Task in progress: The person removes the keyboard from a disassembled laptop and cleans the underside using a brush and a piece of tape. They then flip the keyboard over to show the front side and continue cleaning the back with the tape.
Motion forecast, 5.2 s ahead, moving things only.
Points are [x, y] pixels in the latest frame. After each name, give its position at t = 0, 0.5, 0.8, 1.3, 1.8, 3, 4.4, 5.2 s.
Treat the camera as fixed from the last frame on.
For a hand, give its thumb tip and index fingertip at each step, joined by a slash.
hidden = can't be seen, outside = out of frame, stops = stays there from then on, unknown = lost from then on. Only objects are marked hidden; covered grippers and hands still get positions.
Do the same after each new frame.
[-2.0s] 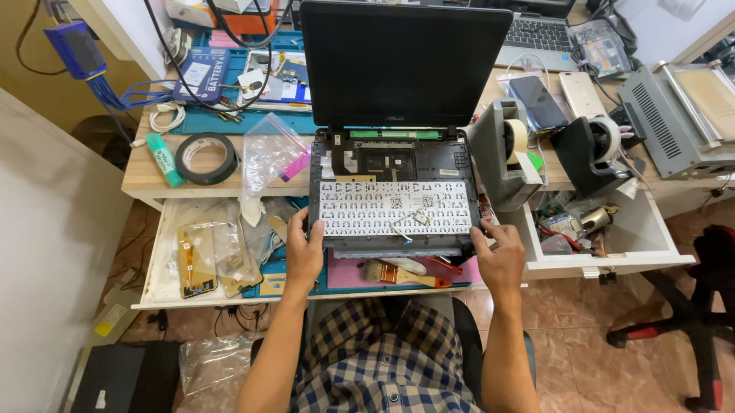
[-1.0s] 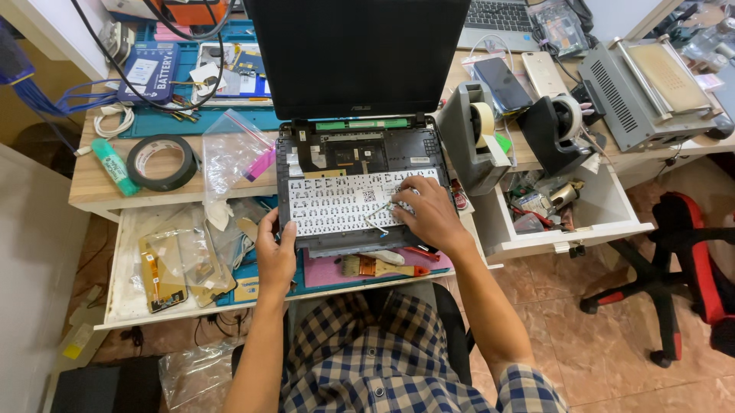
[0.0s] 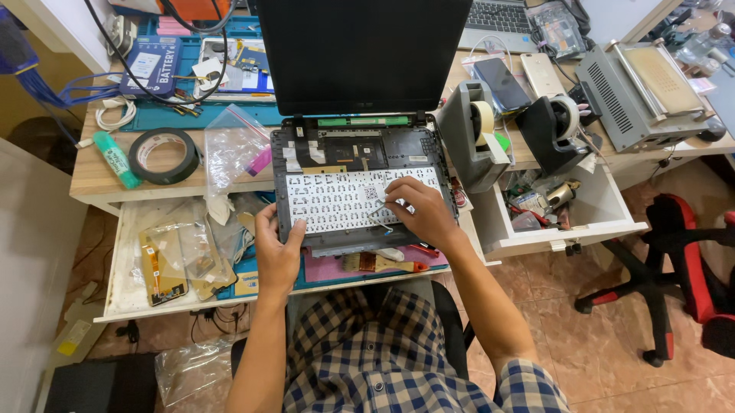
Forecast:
laptop keyboard panel: [361, 192] [362, 192] [363, 192] [363, 193] [358, 202] [243, 257] [226, 319] [209, 364]
wooden paintbrush with red handle tip: [381, 263] [381, 263] [381, 263] [381, 263] [381, 263] [381, 263] [381, 263] [374, 286]
small circuit board with ribbon cable: [389, 206] [379, 210] [382, 208] [396, 198] [438, 156] [424, 166] hidden hidden
left hand: [300, 226]/[281, 211] [300, 227]/[282, 214] [299, 229]/[282, 216] [304, 231]/[284, 215] [287, 247]/[266, 227] [152, 344]/[128, 324] [139, 385]/[129, 365] outside
right hand: [389, 207]/[387, 207] [387, 212]/[386, 215] [390, 212]/[387, 213] [398, 204]/[391, 206] [444, 166]/[442, 168] [424, 179]/[422, 180] [362, 281]/[346, 256] [406, 279]/[398, 265]

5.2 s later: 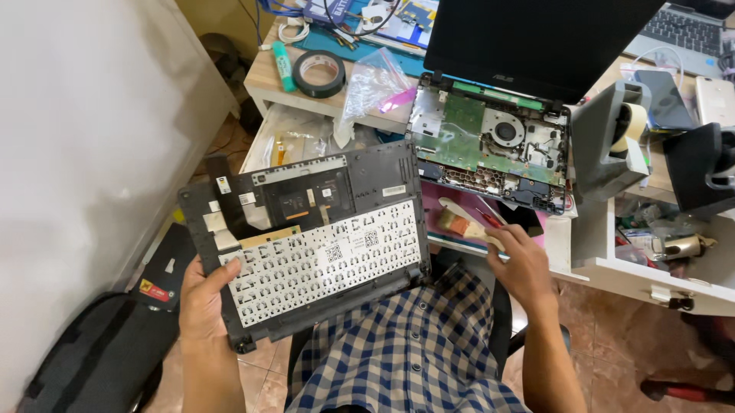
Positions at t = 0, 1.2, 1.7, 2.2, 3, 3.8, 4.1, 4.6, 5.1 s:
laptop keyboard panel: [310, 243] [296, 245] [204, 294] [170, 350] [201, 335] stops
wooden paintbrush with red handle tip: [473, 231] [372, 196] [230, 256] [167, 292] [142, 292] [160, 235] [149, 265] [117, 300] [87, 352]
left hand: [237, 270]/[235, 253] [235, 274]/[224, 259] [170, 353]/[147, 343] outside/[101, 400] [151, 409]/[133, 392] [168, 393]/[150, 377] [165, 390]/[145, 375] [162, 388]/[151, 373] [169, 381]/[153, 371]
right hand: [491, 251]/[488, 236] [398, 201]/[412, 184] [280, 247]/[287, 229] [228, 262]/[229, 254] [194, 257]/[188, 257] [199, 223]/[201, 218] [192, 244]/[195, 236] [176, 273]/[183, 262] [156, 319]/[157, 307]

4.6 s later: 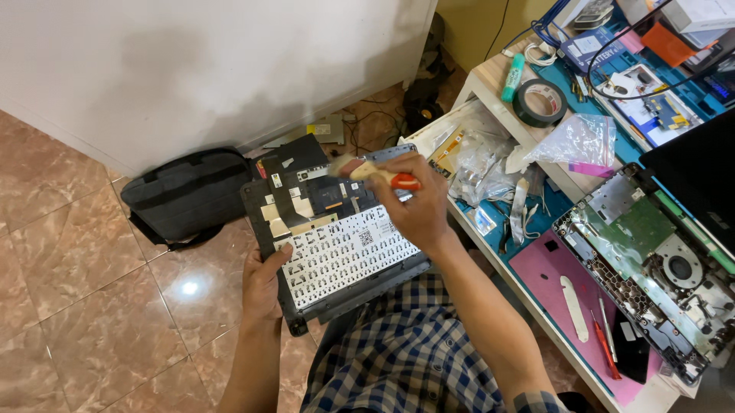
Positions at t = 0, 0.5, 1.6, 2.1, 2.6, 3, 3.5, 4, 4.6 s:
laptop keyboard panel: [348, 235] [352, 233] [350, 234] [345, 228] [342, 228] [354, 237] [346, 235] [337, 226] [335, 200]
wooden paintbrush with red handle tip: [373, 173] [344, 194] [407, 172] [444, 179] [456, 172] [439, 144] [475, 134] [479, 165] [537, 222]
left hand: [302, 251]/[298, 235] [312, 250]/[303, 235] [295, 250]/[295, 239] [292, 246]/[287, 234] [281, 245]/[282, 237] [287, 255]/[289, 239] [280, 254]/[281, 238] [273, 250]/[271, 234] [275, 225]/[259, 205]
right hand: [376, 180]/[387, 177] [345, 202]/[354, 195] [412, 179]/[415, 172] [447, 182]/[452, 183] [467, 177]/[466, 175] [442, 153]/[446, 143] [478, 147]/[474, 142] [479, 175]/[476, 173] [516, 259]/[509, 256]

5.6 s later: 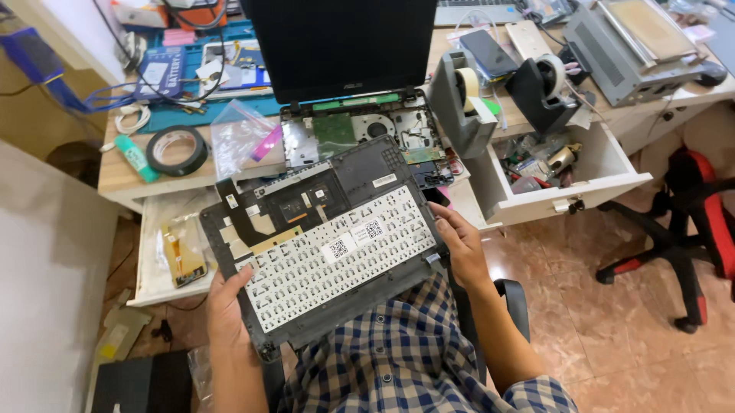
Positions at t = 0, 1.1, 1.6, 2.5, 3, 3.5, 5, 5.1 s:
piece of masking tape: hidden [481, 108] [480, 107] [475, 92] [472, 87] [470, 91] [466, 98] [487, 114]
left hand: [251, 276]/[244, 260] [270, 274]/[269, 263] [262, 278]/[253, 268] [258, 280]/[252, 271] [259, 281]/[255, 272] [257, 286]/[257, 277] [260, 283]/[251, 269] [261, 285]/[253, 268]
right hand: [441, 227]/[432, 210] [506, 118]/[506, 112] [485, 114]/[490, 121] [481, 90]/[486, 101] [478, 87]/[478, 93] [478, 95]/[478, 106] [479, 128]/[482, 135] [478, 123]/[478, 129]

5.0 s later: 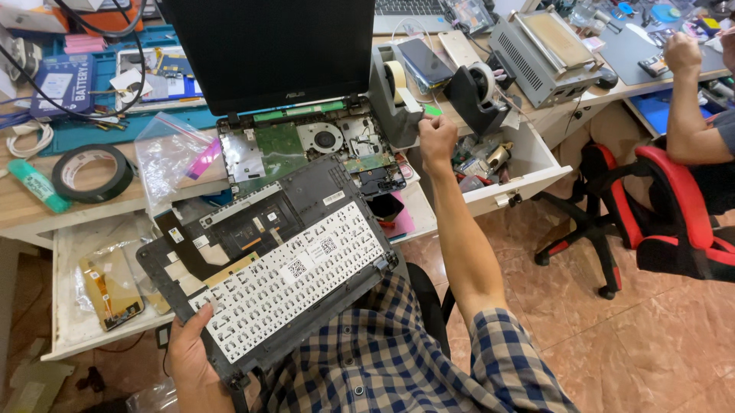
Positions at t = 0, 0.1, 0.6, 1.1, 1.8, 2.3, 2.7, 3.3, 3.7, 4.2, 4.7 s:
laptop keyboard panel: [271, 264] [273, 264] [275, 267] [315, 272] [331, 303] [335, 324] [328, 327] [335, 325] [333, 325] [326, 328] [327, 330]
piece of masking tape: [411, 104] [432, 120] [378, 192] [413, 210] [426, 255] [354, 306] [302, 322] [309, 314] [307, 319] [317, 308] [291, 330]
left hand: [212, 313]/[201, 298] [214, 314]/[203, 297] [210, 318]/[202, 303] [224, 313]/[225, 308] [248, 336]/[242, 342] [266, 346]/[260, 350] [264, 345]/[257, 347] [267, 347]/[261, 348] [268, 345]/[261, 347] [263, 345]/[258, 351] [262, 348]/[257, 345]
right hand: [426, 133]/[429, 140] [424, 128]/[425, 134] [374, 231]/[383, 198] [405, 243]/[421, 209] [412, 290]/[432, 254] [348, 340]/[343, 312] [312, 341]/[296, 324] [315, 338]/[302, 323] [311, 341]/[296, 331] [322, 331]/[316, 310] [301, 340]/[297, 337]

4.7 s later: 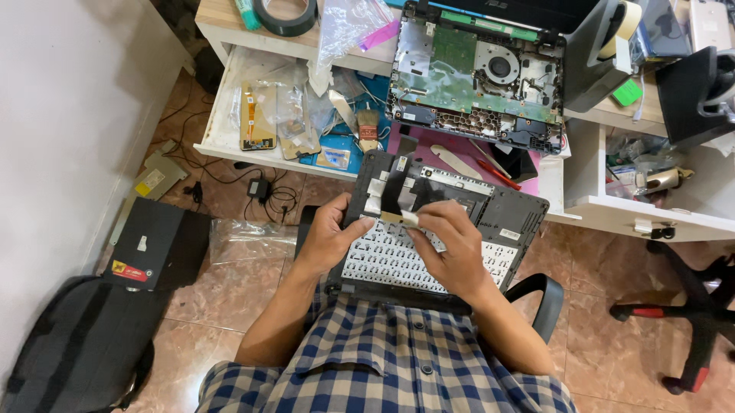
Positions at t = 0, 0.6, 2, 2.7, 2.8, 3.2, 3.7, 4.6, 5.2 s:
laptop keyboard panel: [439, 239] [437, 241] [439, 242] [438, 241] [438, 242] [439, 243] [439, 242] [403, 180] [473, 217]
piece of masking tape: [410, 219] [583, 193] [575, 202] [571, 203] [571, 203] [573, 205] [572, 203] [555, 228] [632, 244]
left hand: [373, 222]/[370, 218] [379, 225]/[372, 227] [365, 224]/[373, 201] [365, 211]/[355, 234] [369, 214]/[360, 231] [356, 202]/[353, 236] [365, 230]/[361, 235] [367, 123]/[362, 121] [469, 149]/[477, 134]
right hand: [411, 233]/[412, 229] [538, 219]/[585, 199] [536, 224]/[582, 207] [531, 224]/[574, 208] [531, 224]/[574, 208] [533, 226]/[581, 210] [532, 224]/[577, 206] [504, 260]/[557, 231] [599, 258]/[632, 244]

